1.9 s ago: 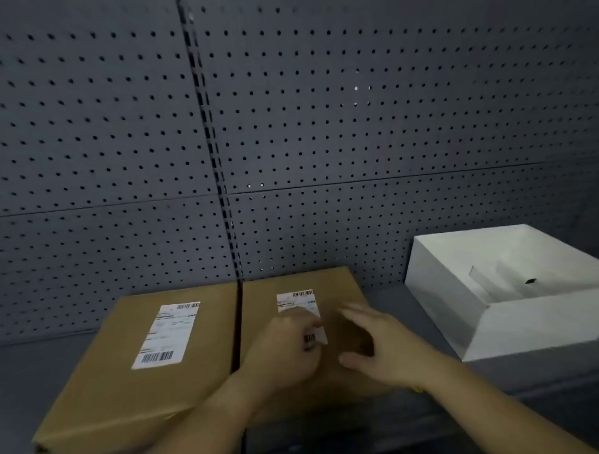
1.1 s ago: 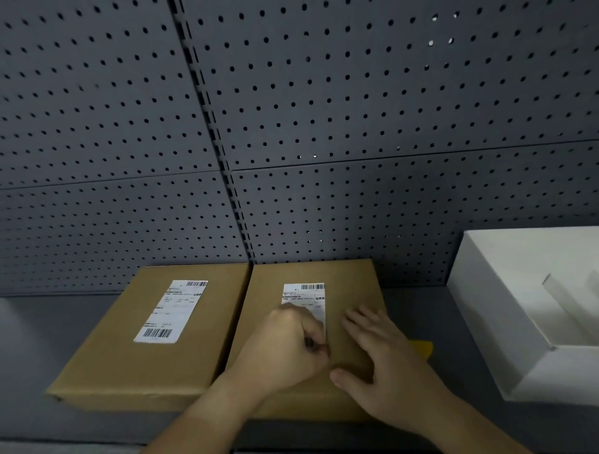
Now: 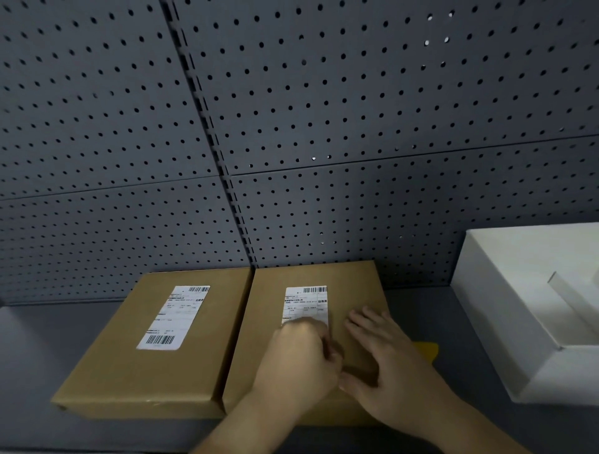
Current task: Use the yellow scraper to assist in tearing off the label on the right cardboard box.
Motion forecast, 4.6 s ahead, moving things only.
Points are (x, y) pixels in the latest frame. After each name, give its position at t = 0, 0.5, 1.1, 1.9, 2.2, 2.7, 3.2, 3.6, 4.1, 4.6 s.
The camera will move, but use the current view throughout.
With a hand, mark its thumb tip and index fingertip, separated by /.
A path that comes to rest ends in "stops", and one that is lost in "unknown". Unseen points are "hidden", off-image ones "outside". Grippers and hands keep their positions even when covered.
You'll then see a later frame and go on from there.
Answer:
yellow plastic scraper: (428, 352) (428, 352) (428, 352) (431, 372) (429, 365) (434, 336) (372, 359) (359, 361) (359, 365) (352, 363)
left hand: (334, 343)/(328, 352) (332, 337)/(329, 341) (328, 349)/(328, 353) (324, 352)/(325, 357) (324, 351)/(324, 358) (322, 349)/(324, 357) (323, 346)/(324, 352) (321, 344)/(323, 350) stops
right hand: (331, 371)/(341, 306) (332, 372)/(340, 306) (334, 370)/(339, 307) (426, 382)/(439, 394) (424, 379)/(438, 381) (436, 345)/(434, 334) (365, 363)/(355, 341) (351, 369)/(340, 345) (352, 370)/(339, 352) (347, 369)/(334, 358)

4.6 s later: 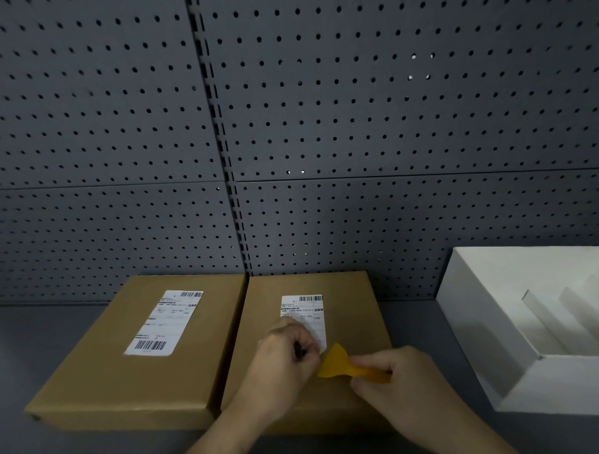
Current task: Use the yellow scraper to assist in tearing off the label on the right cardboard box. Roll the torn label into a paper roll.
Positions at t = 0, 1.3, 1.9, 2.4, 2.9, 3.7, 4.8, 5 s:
yellow plastic scraper: (355, 369) (347, 364) (346, 366) (344, 365) (432, 365) (411, 358) stops
left hand: (317, 349)/(319, 353) (313, 338)/(314, 343) (311, 337)/(313, 344) (309, 335)/(310, 345) (309, 335)/(309, 348) (315, 341)/(315, 351) (301, 356)/(303, 358) (301, 356)/(303, 358)
right hand: (347, 375)/(336, 364) (339, 371)/(331, 360) (339, 373)/(327, 371) (338, 369)/(323, 372) (429, 378)/(425, 378) (314, 354)/(305, 332) (314, 350)/(313, 352) (315, 356)/(314, 357)

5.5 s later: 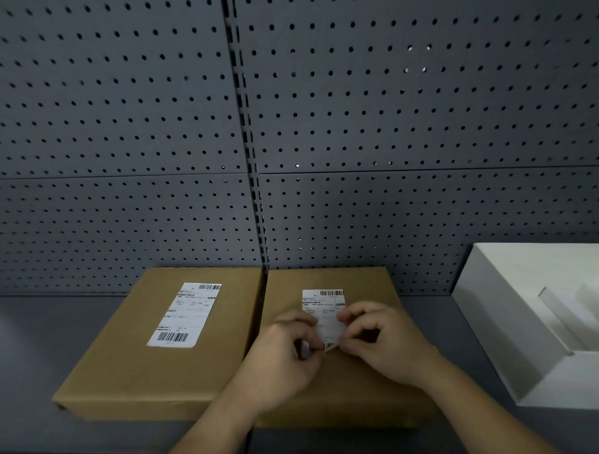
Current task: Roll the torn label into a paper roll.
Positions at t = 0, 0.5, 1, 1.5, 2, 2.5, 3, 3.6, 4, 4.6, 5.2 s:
left hand: (322, 353)/(324, 351) (322, 345)/(326, 351) (318, 345)/(319, 347) (325, 356)/(318, 348) (317, 337)/(315, 338) (323, 344)/(314, 341) (320, 329)/(318, 332) (318, 336)/(311, 335) (322, 344)/(317, 328) (320, 328)/(317, 326) (317, 328)/(314, 328)
right hand: (340, 344)/(339, 346) (338, 349)/(339, 349) (338, 348)/(336, 344) (336, 342)/(331, 340) (336, 346)/(332, 338) (334, 335)/(330, 338) (330, 334)/(328, 334) (335, 345)/(325, 321) (335, 328)/(328, 323) (335, 328)/(328, 323) (337, 335)/(326, 315)

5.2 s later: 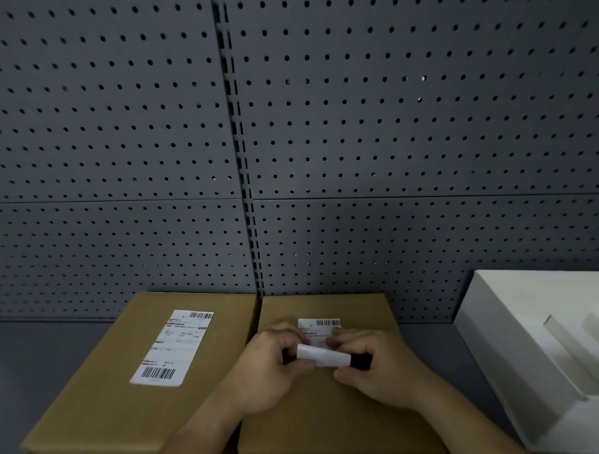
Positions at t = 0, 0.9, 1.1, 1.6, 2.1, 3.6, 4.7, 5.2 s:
white shipping label: (321, 345) (322, 345) (321, 344) (321, 343) (320, 342) (320, 338) (319, 334) (320, 330)
left hand: (313, 363)/(309, 365) (315, 360)/(320, 349) (315, 357)/(316, 349) (313, 358)/(315, 350) (314, 353)/(318, 345) (311, 349)/(319, 336) (315, 360)/(312, 340) (313, 338)/(321, 320)
right hand: (334, 371)/(322, 349) (333, 367)/(324, 351) (334, 365)/(324, 347) (334, 359)/(323, 346) (329, 358)/(335, 360) (330, 355)/(330, 353) (325, 347)/(345, 359) (324, 352)/(333, 351)

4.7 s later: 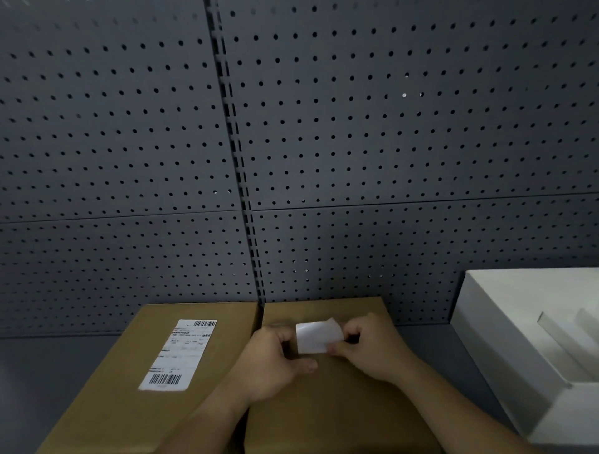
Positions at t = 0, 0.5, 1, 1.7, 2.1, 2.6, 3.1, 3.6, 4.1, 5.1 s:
white shipping label: (318, 337) (320, 333) (320, 328) (317, 322) (318, 323) (320, 322) (319, 321) (318, 318) stops
left hand: (315, 362)/(312, 343) (313, 341)/(321, 324) (316, 347)/(317, 330) (309, 332)/(314, 329) (311, 341)/(313, 332) (311, 333)/(302, 336) (309, 325)/(300, 336) (305, 324)/(301, 333) (304, 326)/(296, 336) (298, 323)/(307, 321)
right hand: (325, 349)/(344, 359) (323, 353)/(333, 353) (327, 342)/(333, 347) (328, 337)/(342, 349) (329, 336)/(332, 339) (327, 348)/(336, 345) (327, 335)/(333, 340) (330, 324)/(340, 340) (330, 328)/(340, 338) (331, 321)/(336, 333)

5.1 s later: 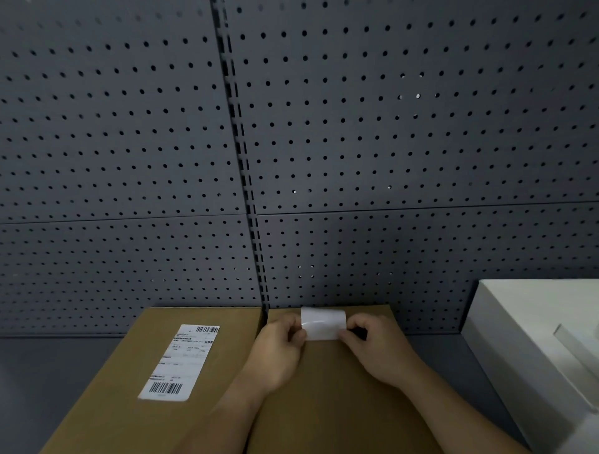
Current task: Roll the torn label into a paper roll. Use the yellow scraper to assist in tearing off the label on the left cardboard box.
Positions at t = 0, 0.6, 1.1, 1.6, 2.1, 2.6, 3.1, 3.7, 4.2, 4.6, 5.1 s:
yellow plastic scraper: hidden hidden hidden hidden hidden hidden hidden (487, 447) (472, 416) (474, 432) (468, 427)
white shipping label: (323, 324) (325, 318) (326, 314) (319, 316) (317, 336) (328, 330) (327, 326) (462, 321) (455, 340) (454, 352) (446, 358)
left hand: (303, 331)/(312, 330) (304, 322)/(310, 326) (306, 318)/(309, 326) (297, 317)/(304, 313) (301, 317)/(320, 315) (326, 335)/(323, 301) (332, 363)/(329, 301) (474, 348)/(456, 279) (452, 370)/(460, 294) (450, 382)/(467, 304) (445, 390)/(457, 308)
right hand: (337, 330)/(343, 343) (340, 325)/(341, 337) (341, 321)/(340, 330) (344, 332)/(338, 326) (328, 369)/(330, 297) (327, 359)/(334, 308) (336, 342)/(345, 287) (481, 366)/(485, 352) (458, 429)/(466, 419) (454, 434)/(460, 428) (457, 434)/(479, 444)

